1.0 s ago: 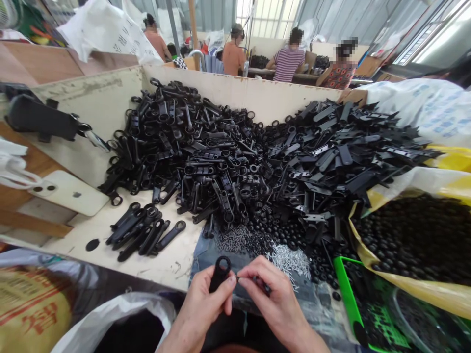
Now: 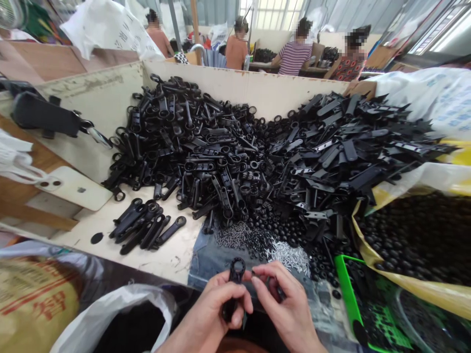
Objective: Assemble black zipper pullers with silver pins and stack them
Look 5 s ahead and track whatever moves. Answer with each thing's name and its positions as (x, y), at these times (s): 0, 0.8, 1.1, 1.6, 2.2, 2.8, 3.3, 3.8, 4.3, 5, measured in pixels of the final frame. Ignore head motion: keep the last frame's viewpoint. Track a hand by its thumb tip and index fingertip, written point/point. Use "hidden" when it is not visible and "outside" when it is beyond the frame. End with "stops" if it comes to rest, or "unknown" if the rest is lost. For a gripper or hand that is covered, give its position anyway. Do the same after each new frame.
thin metal pick tool: (265, 280) (253, 289) (250, 295) (249, 294) (238, 286) (236, 289) (237, 288) (234, 290) (235, 292) hidden
left hand: (245, 283)/(248, 279) (241, 296)/(247, 275) (235, 289)/(240, 286) (237, 285)/(237, 287) (231, 279)/(231, 283) (231, 281)/(233, 286) (233, 279)/(236, 284) (231, 282)/(233, 283) (230, 286)/(230, 279) (230, 285)/(230, 278)
right hand: (257, 278)/(253, 277) (243, 279)/(237, 283) (244, 286)/(234, 289) (244, 287)/(233, 289) (251, 298)/(237, 290) (244, 298)/(236, 305) (243, 295)/(236, 306) (243, 301)/(239, 313) (239, 302)/(230, 305) (241, 308)/(230, 303)

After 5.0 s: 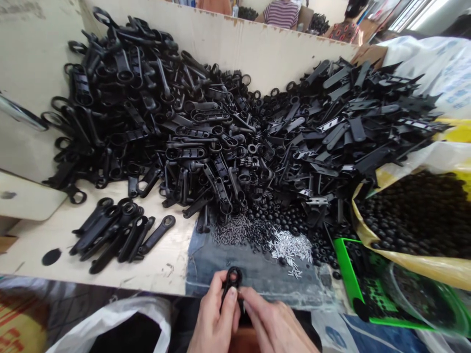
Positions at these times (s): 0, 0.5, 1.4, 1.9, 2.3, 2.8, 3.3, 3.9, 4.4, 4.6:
thin metal pick tool: hidden hidden (238, 285) (237, 286) (237, 288) (237, 291) (240, 290) (244, 290) (272, 272) (286, 263)
right hand: (249, 309)/(235, 304) (246, 307)/(233, 300) (254, 314)/(242, 299) (257, 318)/(243, 301) (263, 317)/(245, 301) (244, 325)/(242, 306) (250, 301)/(241, 311) (263, 311)/(249, 292) (293, 267)/(279, 268) (297, 270)/(285, 260)

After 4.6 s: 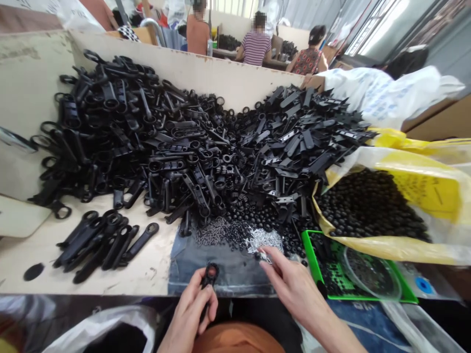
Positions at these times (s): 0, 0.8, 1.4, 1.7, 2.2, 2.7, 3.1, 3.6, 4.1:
black ring-ended zipper puller: (209, 277) (197, 271) (190, 264) (173, 254) (204, 283) (204, 327) (197, 330) (184, 300) (191, 275)
thin metal pick tool: (259, 256) (217, 256) (222, 255) (231, 263) hidden hidden hidden hidden (225, 251)
left hand: (212, 279)/(214, 273) (205, 273)/(200, 270) (176, 271)/(195, 251) (184, 261)/(189, 243) (215, 286)/(201, 268) (209, 337)/(212, 306) (207, 328)/(214, 313) (196, 305)/(196, 293) (185, 277)/(190, 273)
right hand: (267, 260)/(259, 254) (222, 264)/(213, 267) (225, 263)/(217, 267) (224, 262)/(217, 264) (207, 254)/(204, 268) (213, 309)/(208, 306) (207, 301)/(203, 303) (218, 284)/(212, 277) (231, 259)/(225, 264)

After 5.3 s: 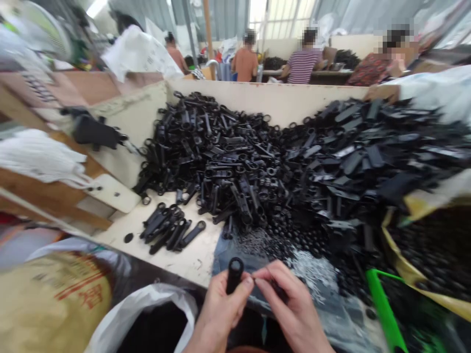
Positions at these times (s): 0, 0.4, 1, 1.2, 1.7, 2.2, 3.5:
black ring-ended zipper puller: (234, 276) (242, 272) (255, 267) (261, 272) (257, 275) (258, 272) (251, 273)
thin metal pick tool: (269, 282) (279, 280) (292, 276) (299, 275) (279, 277) (279, 275) (259, 280)
left hand: (256, 274)/(250, 282) (263, 276)/(253, 279) (275, 264)/(263, 274) (272, 272)/(271, 271) (262, 292)/(251, 265) (263, 293)/(264, 282) (261, 271)/(257, 276)

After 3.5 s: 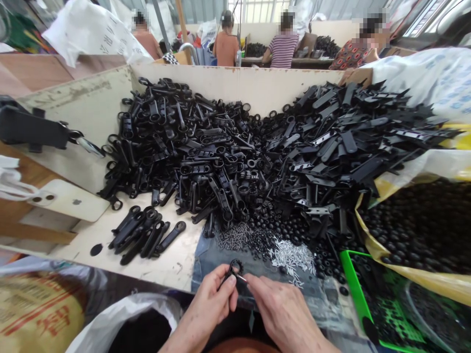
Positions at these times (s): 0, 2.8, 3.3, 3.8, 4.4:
black ring-ended zipper puller: (232, 273) (228, 248) (232, 254) (237, 260) (241, 260)
thin metal pick tool: (241, 277) hidden hidden hidden (283, 272)
flat black plastic cover piece: hidden hidden hidden (295, 176) (262, 261)
left hand: (240, 271)/(239, 274) (240, 252)/(235, 248) unknown
right hand: (257, 289)/(245, 288) (297, 183)/(291, 173) (282, 219)/(278, 211) (291, 177)/(291, 175) (257, 259)/(258, 265)

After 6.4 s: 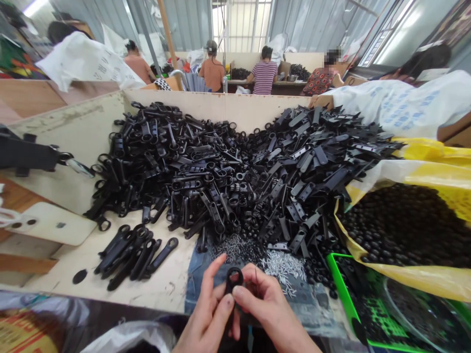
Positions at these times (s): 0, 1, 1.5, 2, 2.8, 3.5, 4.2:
black ring-ended zipper puller: (233, 284) (240, 285) (250, 296) (248, 303) (251, 331) (231, 292) (164, 301)
thin metal pick tool: hidden (268, 275) (275, 294) hidden hidden hidden hidden
flat black plastic cover piece: (230, 293) (233, 298) hidden hidden hidden (226, 309) (159, 313)
left hand: (234, 292)/(225, 258) (237, 306)/(242, 299) (235, 315)/(232, 277) (245, 333)/(250, 290) outside/(255, 309) (228, 320)/(228, 305) (153, 322)/(177, 298)
right hand: (234, 287)/(233, 292) (235, 286)/(235, 288) (241, 302)/(237, 302) (244, 317)/(249, 321) (245, 344)/outside (231, 291)/(222, 283) (151, 286)/(160, 289)

